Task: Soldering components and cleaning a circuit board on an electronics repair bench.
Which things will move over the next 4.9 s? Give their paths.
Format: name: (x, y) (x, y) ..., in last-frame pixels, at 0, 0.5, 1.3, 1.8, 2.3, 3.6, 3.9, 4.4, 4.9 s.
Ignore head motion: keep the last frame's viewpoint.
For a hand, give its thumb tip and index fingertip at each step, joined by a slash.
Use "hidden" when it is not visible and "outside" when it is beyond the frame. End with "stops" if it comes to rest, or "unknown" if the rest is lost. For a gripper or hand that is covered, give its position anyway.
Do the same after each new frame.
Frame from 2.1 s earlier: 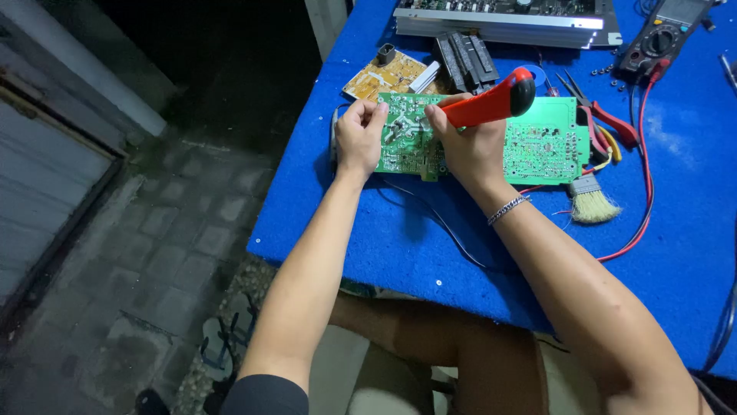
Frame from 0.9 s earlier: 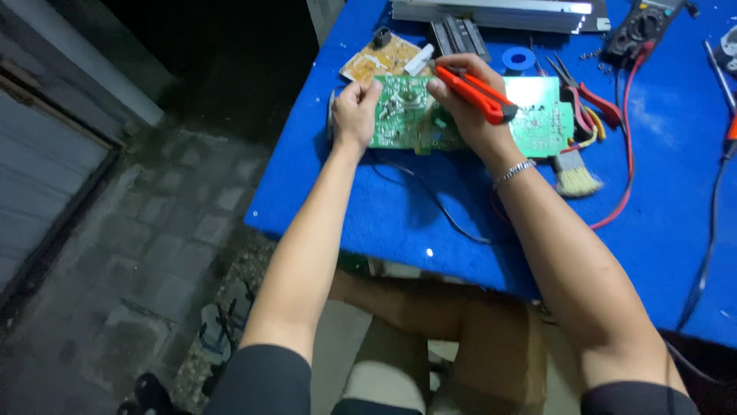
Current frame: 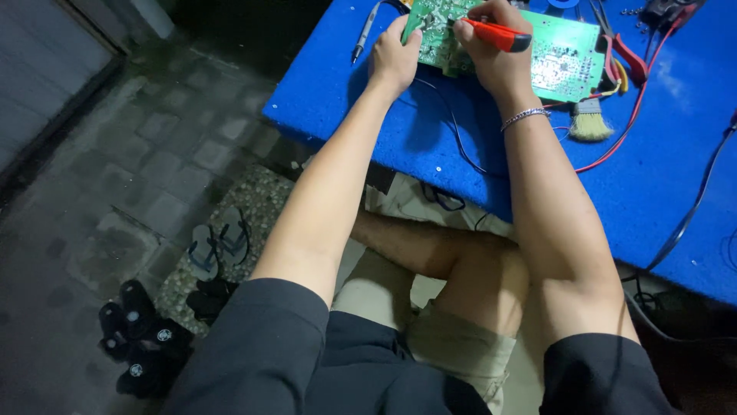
red and black utility knife: (494, 33) (510, 31) (521, 18) (528, 16) (524, 18) (522, 26) (532, 20) stops
right hand: (456, 23)/(470, 14) (473, 16)/(479, 26) (475, 16)/(482, 9) (485, 12)/(493, 3) (483, 16)/outside (481, 22)/(496, 5) (484, 19)/(499, 7) (481, 19)/outside (489, 19)/outside

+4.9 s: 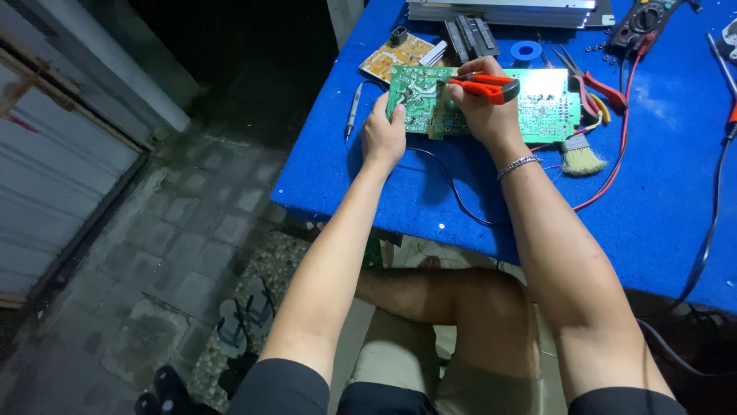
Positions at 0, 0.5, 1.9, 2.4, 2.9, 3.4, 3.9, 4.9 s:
red and black utility knife: (484, 86) (488, 85) (485, 87) (486, 85) (484, 86) (481, 92) (482, 92) (473, 98)
right hand: (450, 89)/(461, 71) (451, 88)/(461, 73) (445, 91)/(457, 70) (446, 88)/(459, 68) (442, 88)/(454, 68) (445, 94)/(452, 70) (441, 91)/(453, 70) (441, 98)/(445, 76)

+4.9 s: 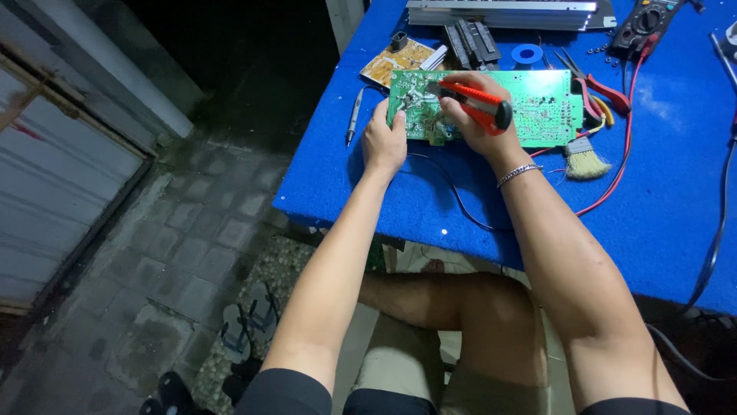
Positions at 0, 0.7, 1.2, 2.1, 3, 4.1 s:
red and black utility knife: (473, 101) (477, 101) (478, 97) (473, 94) (477, 89) (472, 84)

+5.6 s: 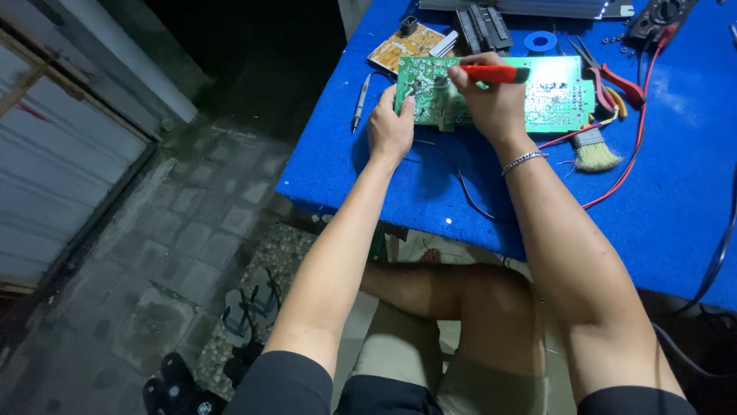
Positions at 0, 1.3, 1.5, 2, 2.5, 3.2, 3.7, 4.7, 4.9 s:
red and black utility knife: (491, 74) (480, 87) (490, 85) stops
right hand: (450, 72)/(463, 63) (451, 92)/(454, 65) (447, 76)/(459, 62) (455, 79)/(465, 60) stops

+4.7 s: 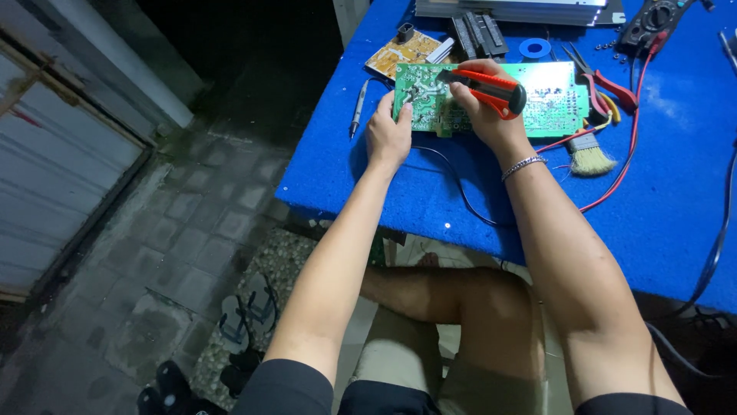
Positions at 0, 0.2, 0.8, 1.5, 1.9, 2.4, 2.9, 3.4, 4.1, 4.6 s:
red and black utility knife: (487, 90) (490, 88) (491, 88) (495, 86) (497, 86) (492, 88) (493, 91) (496, 89) (477, 104) (475, 104)
right hand: (451, 87)/(459, 67) (453, 86)/(461, 70) (454, 85)/(463, 68) (456, 84)/(463, 71) (457, 84)/(463, 74) (455, 86)/(462, 69) (456, 88)/(464, 71) (457, 89)/(461, 77) (446, 100)/(452, 78) (446, 102)/(452, 79)

